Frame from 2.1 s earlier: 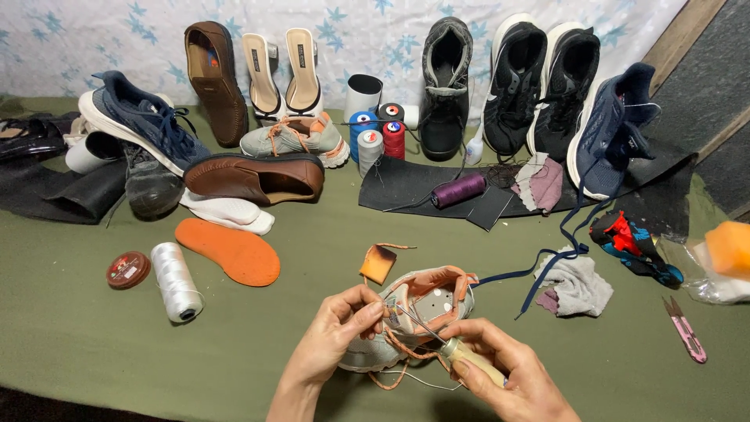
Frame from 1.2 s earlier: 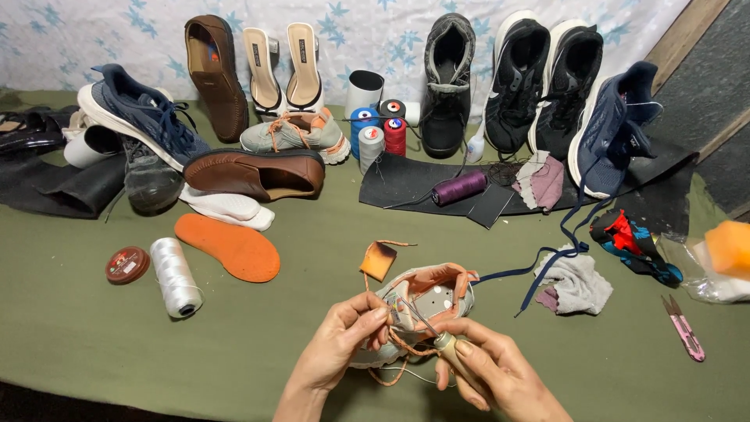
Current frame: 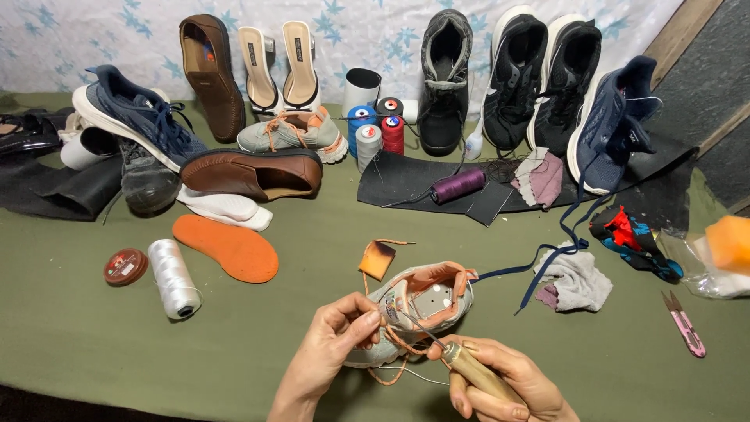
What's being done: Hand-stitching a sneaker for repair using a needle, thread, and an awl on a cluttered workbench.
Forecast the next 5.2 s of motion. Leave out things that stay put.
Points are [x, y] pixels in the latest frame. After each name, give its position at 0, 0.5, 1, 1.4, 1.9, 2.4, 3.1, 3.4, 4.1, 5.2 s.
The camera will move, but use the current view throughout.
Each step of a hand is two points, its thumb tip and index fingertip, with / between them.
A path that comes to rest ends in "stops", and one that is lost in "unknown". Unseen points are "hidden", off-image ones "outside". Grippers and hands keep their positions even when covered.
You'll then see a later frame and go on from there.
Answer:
wooden-handled awl: [465, 365] [468, 371] [462, 369] [460, 372] [465, 372] [461, 380] [471, 394] [471, 382] [486, 394] [490, 377]
length of white thread: [411, 369] [403, 364] [404, 364] [405, 367] [403, 366] [400, 368] [405, 365] [414, 367] [425, 375] [445, 364]
left hand: [377, 314]/[376, 329] [373, 321]/[361, 333] [377, 321]/[367, 332] [378, 321]/[364, 333] [362, 337]/[354, 350] [358, 334]/[351, 348] [369, 329]/[373, 342] [362, 334]/[371, 346] [389, 352]/[391, 365] [428, 358]/[433, 370]
right hand: [470, 351]/[431, 357] [468, 351]/[431, 368] [461, 349]/[427, 365] [459, 352]/[426, 369] [463, 352]/[428, 368] [459, 368]/[426, 377] [470, 380]/[447, 384] [458, 363]/[437, 361] [474, 379]/[421, 356] [466, 352]/[436, 346]

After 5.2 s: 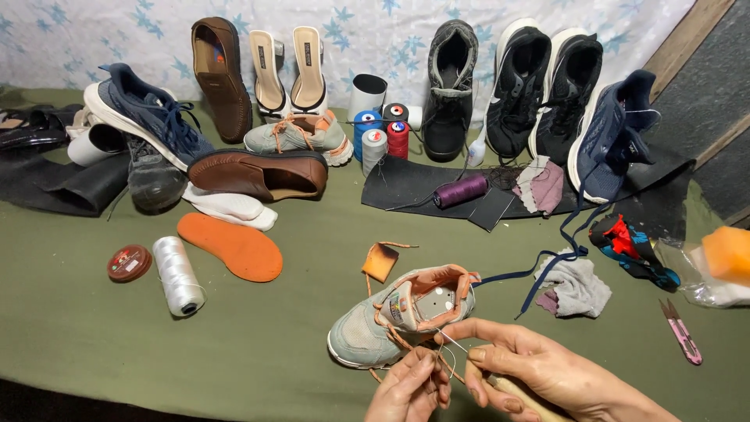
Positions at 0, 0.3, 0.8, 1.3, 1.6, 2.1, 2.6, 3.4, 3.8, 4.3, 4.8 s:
wooden-handled awl: [492, 374] [478, 372] [464, 376] [471, 374] [476, 378] [483, 383] [492, 382] [498, 352] [510, 341] [500, 336] [509, 334]
length of white thread: [446, 362] [440, 361] [442, 381] [424, 367] [429, 368] [427, 376] [424, 367] [422, 365] [434, 360] stops
left hand: [430, 357]/[434, 369] [434, 358]/[443, 347] [454, 352]/[463, 324] [406, 343]/[415, 329] [430, 355]/[435, 347] [431, 348]/[431, 344] [417, 338]/[420, 336] [404, 331]/[402, 333] [423, 340]/[425, 338] [414, 346]/[418, 345] [417, 368]/[417, 341]
right hand: [469, 349]/[439, 343] [454, 352]/[418, 335] [438, 348]/[432, 361] [448, 347]/[442, 358] [450, 351]/[446, 366] [458, 356]/[438, 361] [463, 359]/[439, 351] [502, 349]/[492, 350] [516, 340]/[512, 340] [512, 334]/[502, 330] [522, 332]/[514, 332]

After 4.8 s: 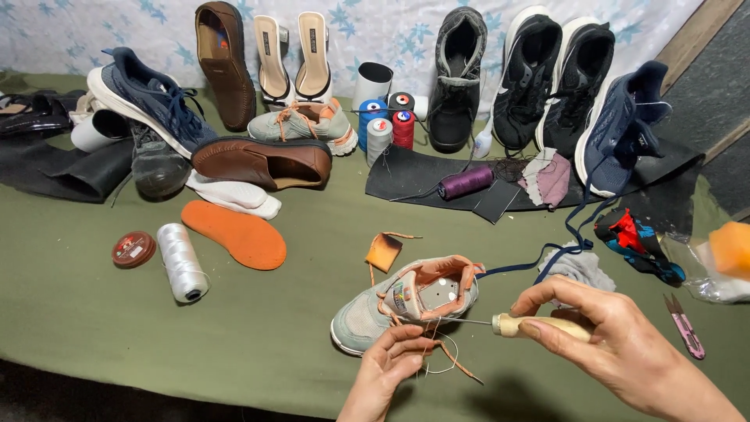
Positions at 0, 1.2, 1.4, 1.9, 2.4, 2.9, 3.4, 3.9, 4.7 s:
wooden-handled awl: [516, 326] [522, 336] [529, 335] [538, 347] [531, 350] [532, 342] [528, 342] [523, 347] [523, 353]
left hand: [421, 359]/[421, 331] [434, 344]/[436, 341] [436, 346]/[440, 340] [438, 340]/[438, 335] [441, 334]/[439, 332] [431, 328]/[435, 325] [425, 337]/[427, 328] [409, 334]/[413, 317] [435, 341]/[441, 337]
right hand: [529, 324]/[521, 324] [541, 334]/[525, 321] [550, 326]/[536, 306] [564, 338]/[558, 325] [557, 341]/[550, 330] [560, 333]/[551, 328] [556, 329]/[546, 328] [552, 337]/[542, 332] [556, 343]/[543, 337]

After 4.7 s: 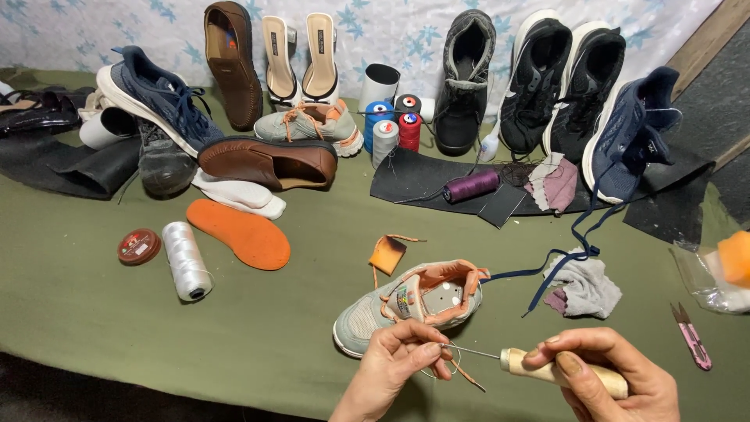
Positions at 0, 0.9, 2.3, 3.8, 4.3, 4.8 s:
wooden-handled awl: [529, 363] [518, 342] [496, 330] [491, 320] [482, 316] [478, 314]
length of white thread: [449, 363] [440, 358] [441, 354] [439, 355] [445, 354] [437, 352]
left hand: [439, 349]/[445, 344] [432, 332]/[431, 327] [429, 351]/[432, 354] [426, 311]/[425, 301] [429, 340]/[413, 315] [413, 343]/[406, 333]
right hand: [563, 354]/[549, 348] [557, 324]/[543, 324] [514, 327]/[503, 326] [501, 313]/[493, 314] [491, 308]/[484, 309] [484, 308]/[477, 310]

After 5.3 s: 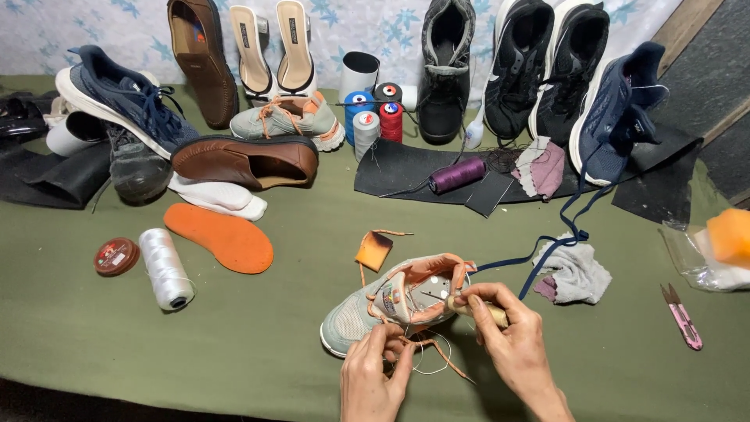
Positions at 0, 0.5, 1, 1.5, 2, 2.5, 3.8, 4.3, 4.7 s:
wooden-handled awl: [465, 306] [491, 328] [505, 340] [500, 334] [459, 371] [455, 374] [453, 388] stops
left hand: [410, 346]/[401, 340] [423, 314]/[414, 272] [419, 320]/[421, 314] [419, 317]/[419, 310] [410, 319]/[408, 316] [407, 319]/[406, 313] [415, 325]/[413, 329] [423, 334]/[423, 331] [422, 340]/[423, 341]
right hand: [472, 299]/[465, 301] [525, 333]/[511, 331] [554, 341]/[541, 336] [547, 327]/[534, 320] [460, 380]/[448, 338] [452, 365]/[425, 338] [454, 371]/[435, 386] [458, 365]/[438, 383] [454, 364]/[432, 383]

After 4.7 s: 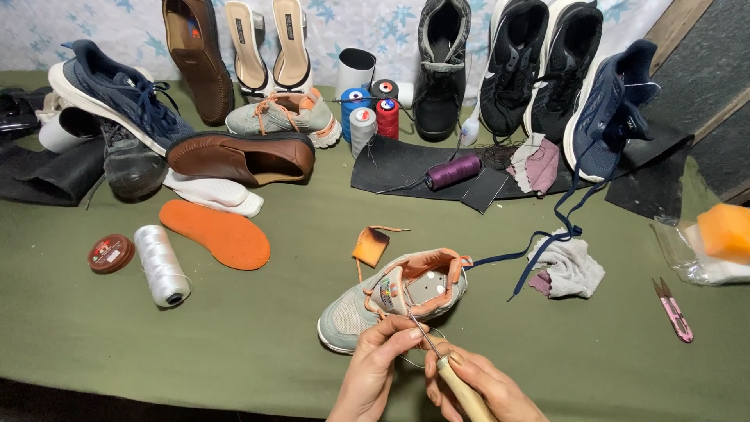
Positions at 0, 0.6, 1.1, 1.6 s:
left hand: [418, 334]/[420, 334] [415, 332]/[417, 328] [412, 329]/[413, 329] [408, 326]/[408, 324]

